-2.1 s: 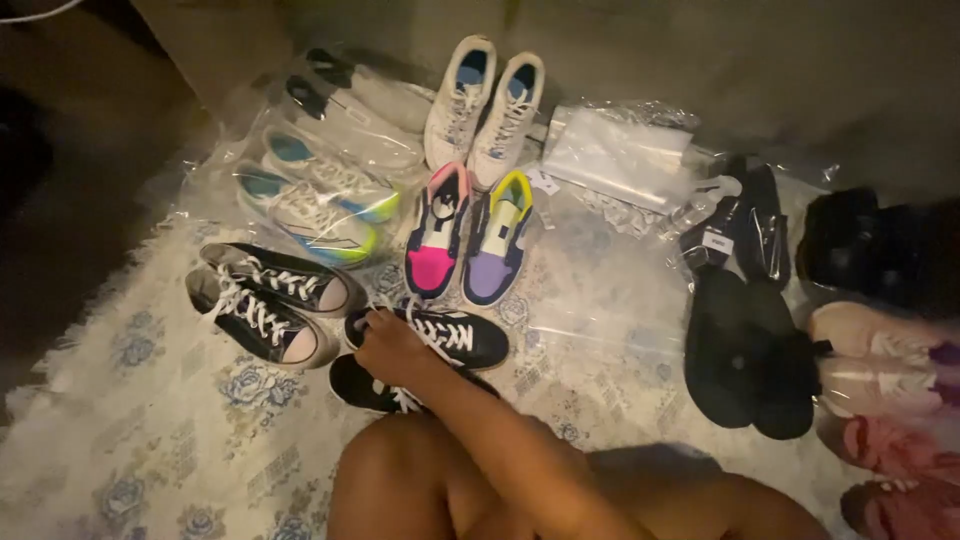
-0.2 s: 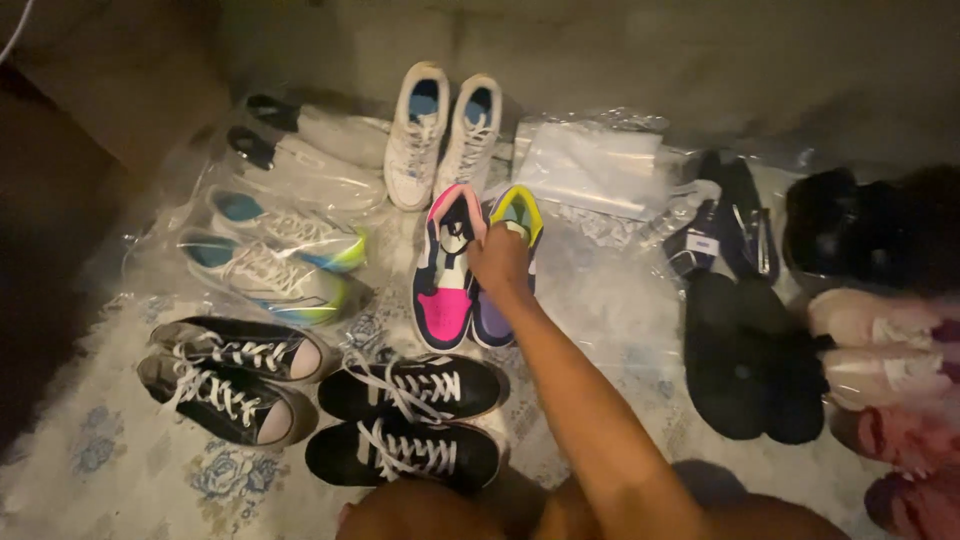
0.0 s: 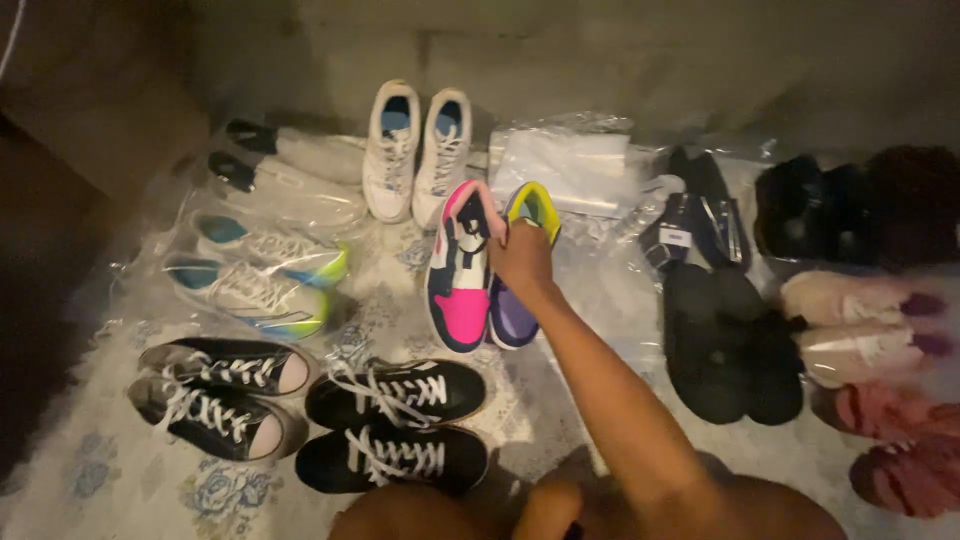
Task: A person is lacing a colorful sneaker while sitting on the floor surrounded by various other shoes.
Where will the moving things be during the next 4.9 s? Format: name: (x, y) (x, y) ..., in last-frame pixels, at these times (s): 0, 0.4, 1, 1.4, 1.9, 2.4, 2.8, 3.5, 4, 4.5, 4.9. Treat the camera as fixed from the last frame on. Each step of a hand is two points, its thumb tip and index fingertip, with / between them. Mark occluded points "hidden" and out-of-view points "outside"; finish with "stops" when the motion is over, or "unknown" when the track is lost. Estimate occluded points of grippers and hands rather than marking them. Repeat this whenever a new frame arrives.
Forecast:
pink-toed multicolor sneaker: (463, 267) (546, 296) stops
purple-toed multicolor sneaker: (522, 266) (603, 290) stops
black sneaker with white stripes: (398, 393) (398, 393) (398, 393) (398, 393) (409, 403) (409, 339) (433, 289) (449, 294) stops
black sneaker with white stripes: (391, 459) (391, 459) (391, 459) (391, 459) (402, 460) (397, 402) (367, 302) (394, 298) stops
right hand: (495, 239)/(511, 242) (572, 265)/(585, 270) (591, 376)/(601, 376) (614, 404)/(608, 389) (568, 392)/(571, 339) (570, 378)/(581, 328) (574, 367)/(590, 319) (570, 349)/(587, 313) (580, 336)/(611, 292) (585, 333)/(610, 291) (589, 331)/(618, 292)

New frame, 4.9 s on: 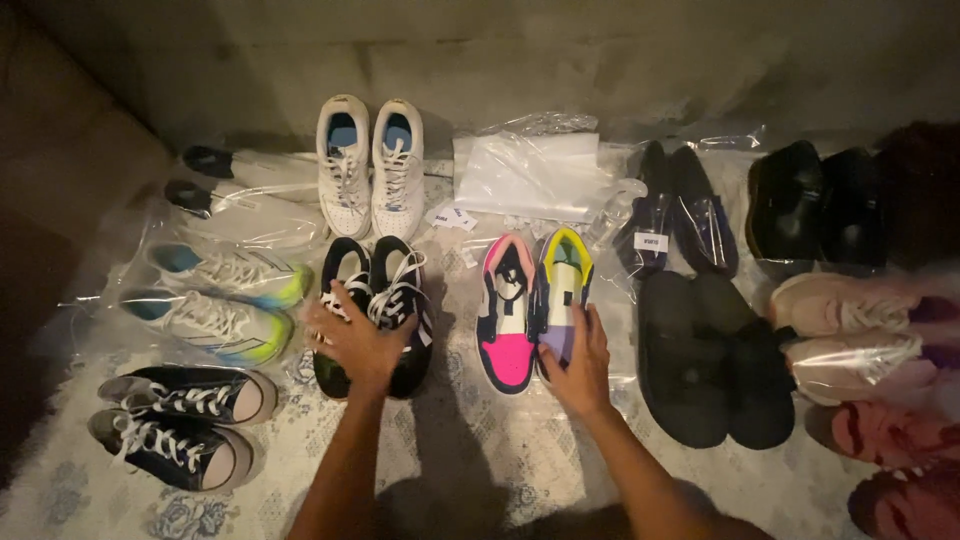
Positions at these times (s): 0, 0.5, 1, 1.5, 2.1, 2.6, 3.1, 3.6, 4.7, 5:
pink-toed multicolor sneaker: (509, 312) (509, 305) (507, 312) (497, 307) (484, 303) (467, 291) (492, 303) (465, 328) (491, 388) (491, 386)
purple-toed multicolor sneaker: (562, 303) (562, 302) (557, 307) (565, 301) (568, 296) (576, 296) (570, 304) (559, 327) (547, 389) (548, 386)
left hand: (419, 319)/(339, 281) (541, 349)/(479, 295) (539, 350)/(473, 292) (510, 339)/(470, 292) (480, 285)/(490, 295) (467, 300)/(493, 290) (525, 331)/(502, 306) (495, 363)/(450, 342) (476, 346)/(472, 353) (497, 323)/(485, 336)
right hand: (542, 346)/(572, 303) (538, 346)/(597, 292) (531, 347)/(586, 289) (540, 332)/(582, 292) (559, 318)/(553, 316) (581, 315)/(535, 291) (541, 345)/(562, 324) (524, 379)/(586, 324) (522, 414)/(581, 356) (525, 411)/(580, 355)

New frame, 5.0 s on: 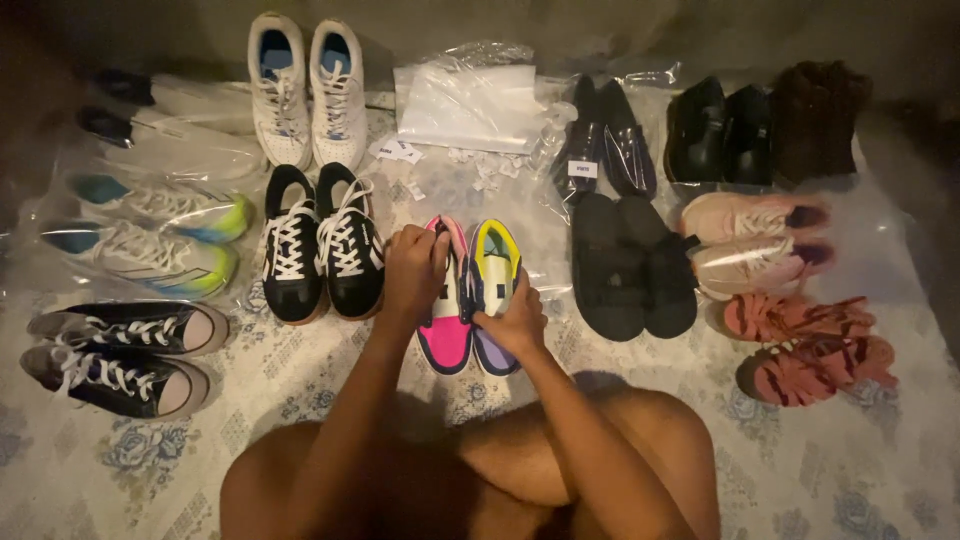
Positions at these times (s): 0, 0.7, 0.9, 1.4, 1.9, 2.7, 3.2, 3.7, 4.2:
left hand: (447, 236)/(436, 249) (456, 275)/(452, 274) (455, 266)/(451, 261) (453, 264)/(444, 265) (439, 268)/(438, 268) (438, 245)/(436, 250) (435, 262)/(445, 267) (440, 270)/(444, 275) (452, 271)/(439, 267)
right hand: (475, 318)/(522, 268) (477, 316)/(521, 269) (477, 315)/(521, 268) (478, 315)/(522, 268) (483, 308)/(540, 260) (472, 282)/(478, 252) (457, 290)/(455, 283) (446, 307)/(452, 297) (446, 310)/(454, 300)

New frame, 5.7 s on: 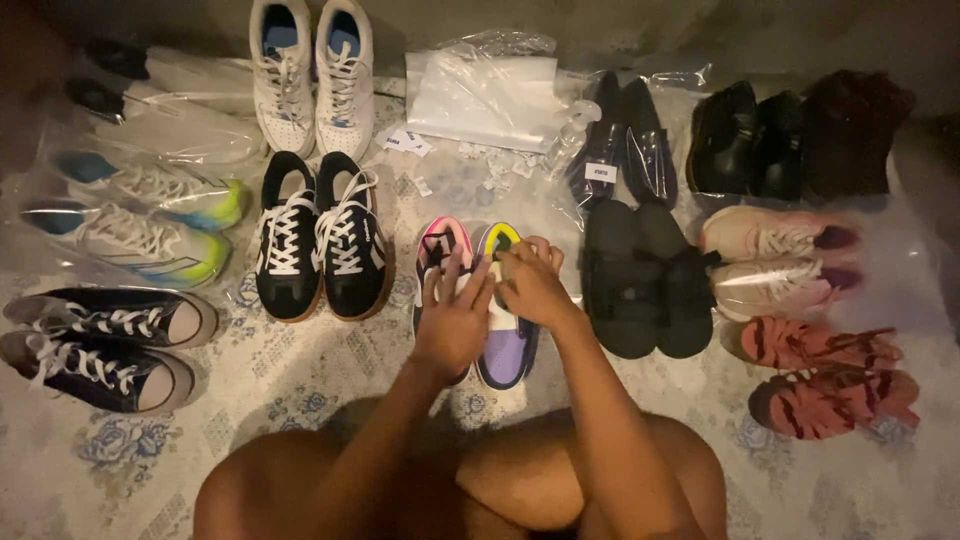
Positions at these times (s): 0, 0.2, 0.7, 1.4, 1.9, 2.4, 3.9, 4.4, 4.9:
left hand: (492, 330)/(490, 273) (502, 332)/(482, 269) (463, 332)/(467, 276) (446, 331)/(445, 322) (464, 290)/(455, 271) (459, 269)/(455, 260) (454, 300)/(437, 277) (460, 301)/(440, 252) (457, 295)/(458, 260)
right hand: (503, 287)/(499, 267) (505, 293)/(504, 269) (513, 360)/(506, 329) (521, 340)/(508, 324) (489, 295)/(501, 280) (476, 287)/(490, 277) (486, 297)/(511, 266) (493, 312)/(507, 272) (486, 294)/(498, 263)

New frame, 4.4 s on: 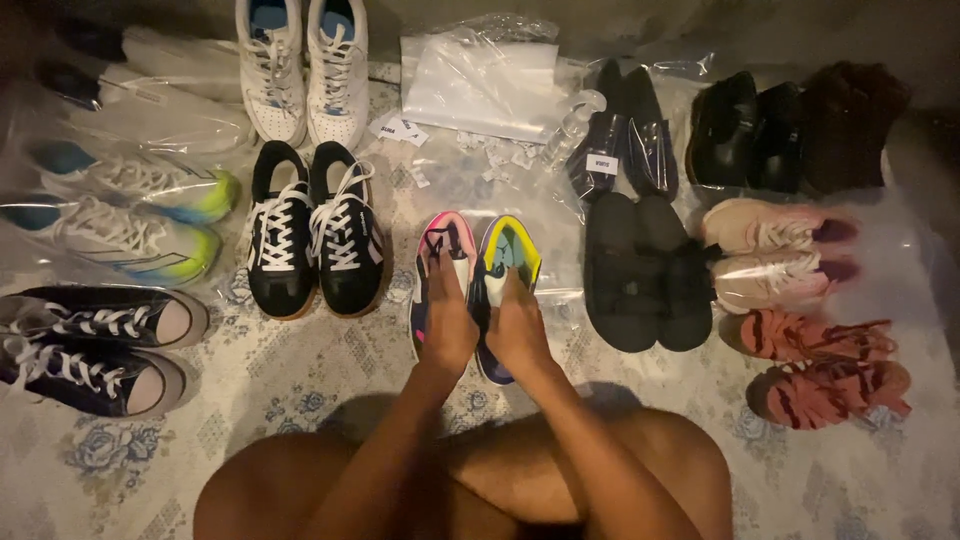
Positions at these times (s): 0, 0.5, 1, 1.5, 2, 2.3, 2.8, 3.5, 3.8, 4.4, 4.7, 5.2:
pink-toed multicolor sneaker: (444, 293) (443, 295) (448, 293) (447, 296) (445, 283) (433, 284) (408, 253) (434, 240) (445, 215) stops
purple-toed multicolor sneaker: (509, 297) (505, 298) (505, 298) (505, 297) (514, 283) (503, 297) (539, 254) (527, 245) (514, 225) stops
left hand: (464, 298)/(443, 249) (460, 292)/(462, 257) (489, 300)/(467, 279) (476, 296)/(409, 247) (440, 263)/(425, 241) (437, 252)/(419, 236) (439, 230)/(373, 203) (456, 235)/(404, 193) (474, 212)/(421, 170) (464, 358)/(422, 298) (467, 327)/(451, 275) (460, 292)/(450, 268)
right hand: (498, 310)/(511, 269) (490, 291)/(502, 260) (498, 272)/(506, 252) (478, 288)/(544, 246) (537, 268)/(527, 270) (516, 281)/(518, 282) (519, 234)/(572, 219) (512, 231)/(560, 212) (488, 214)/(545, 192) (495, 245)/(532, 203) (492, 210)/(517, 178) (484, 211)/(513, 174)

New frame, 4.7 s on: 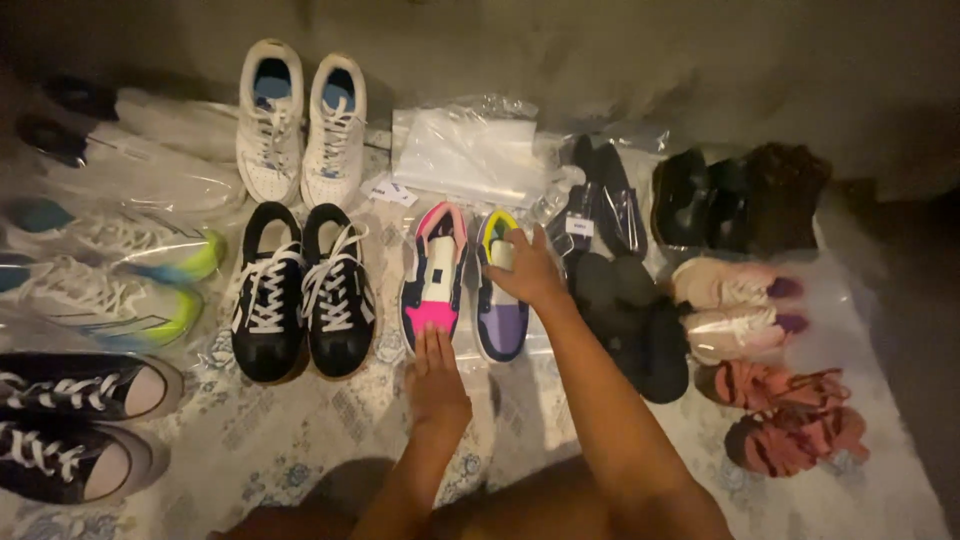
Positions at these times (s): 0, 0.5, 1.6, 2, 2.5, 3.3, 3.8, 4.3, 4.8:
purple-toed multicolor sneaker: (502, 285) (501, 286) (475, 359) (479, 387) (522, 318) (478, 351) (475, 346) (493, 317) (482, 320)
left hand: (459, 383)/(442, 330) (453, 348)/(443, 324) (499, 375)/(458, 309) (489, 380)/(483, 372) (453, 350)/(437, 311) (379, 294)/(398, 303) (384, 307)/(391, 313) (427, 330)/(433, 301) (373, 294)/(397, 293)
right hand: (484, 268)/(506, 237) (475, 268)/(501, 233) (486, 344)/(520, 317) (538, 330)/(535, 322) (590, 311)/(591, 297) (522, 396)/(540, 325) (543, 365)/(554, 322) (541, 370)/(549, 309) (554, 366)/(575, 300)

